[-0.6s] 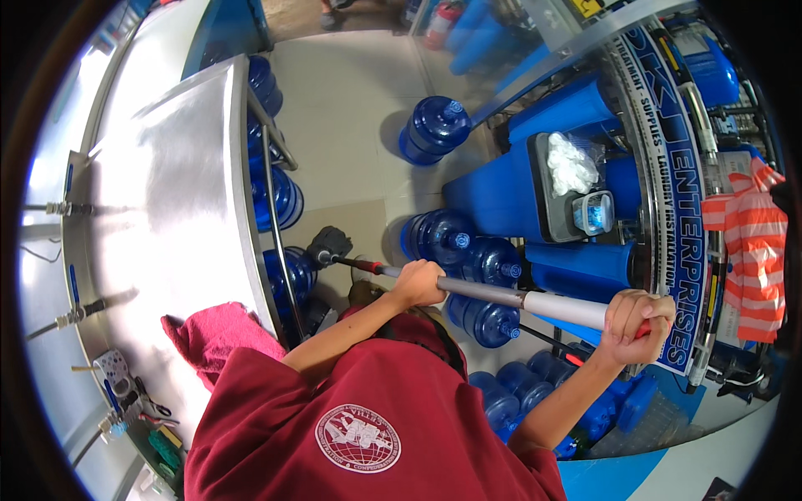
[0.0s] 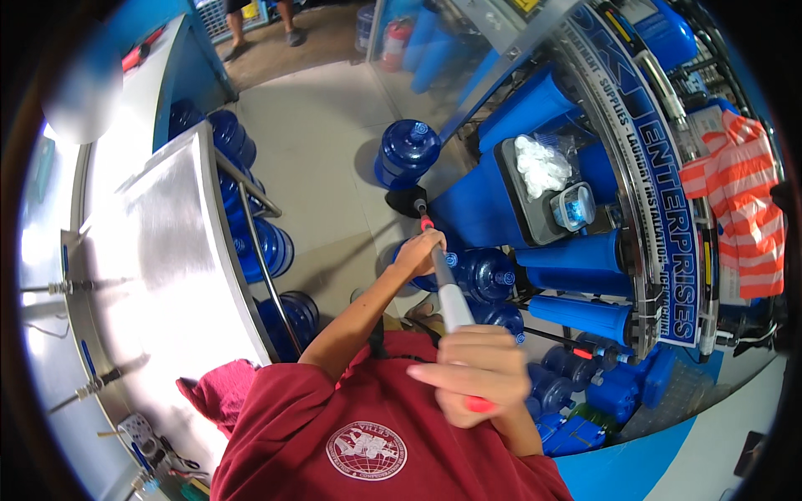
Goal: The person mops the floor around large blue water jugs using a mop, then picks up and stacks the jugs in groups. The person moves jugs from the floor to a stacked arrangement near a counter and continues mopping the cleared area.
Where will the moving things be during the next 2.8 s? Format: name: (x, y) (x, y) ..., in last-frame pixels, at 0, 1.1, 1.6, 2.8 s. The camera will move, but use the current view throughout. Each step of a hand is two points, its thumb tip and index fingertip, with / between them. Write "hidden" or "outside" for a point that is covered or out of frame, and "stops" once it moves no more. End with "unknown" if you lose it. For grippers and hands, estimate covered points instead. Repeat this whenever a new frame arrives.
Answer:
mop with gray and red handle: (442, 267) (451, 158) (511, 115) (418, 63)
left hand: (446, 257)/(441, 249) (439, 188)/(443, 170) (502, 156)/(508, 152) (412, 126)/(413, 123)
right hand: (437, 380)/(424, 370) (396, 179)/(384, 163) (549, 71)/(544, 70) outside

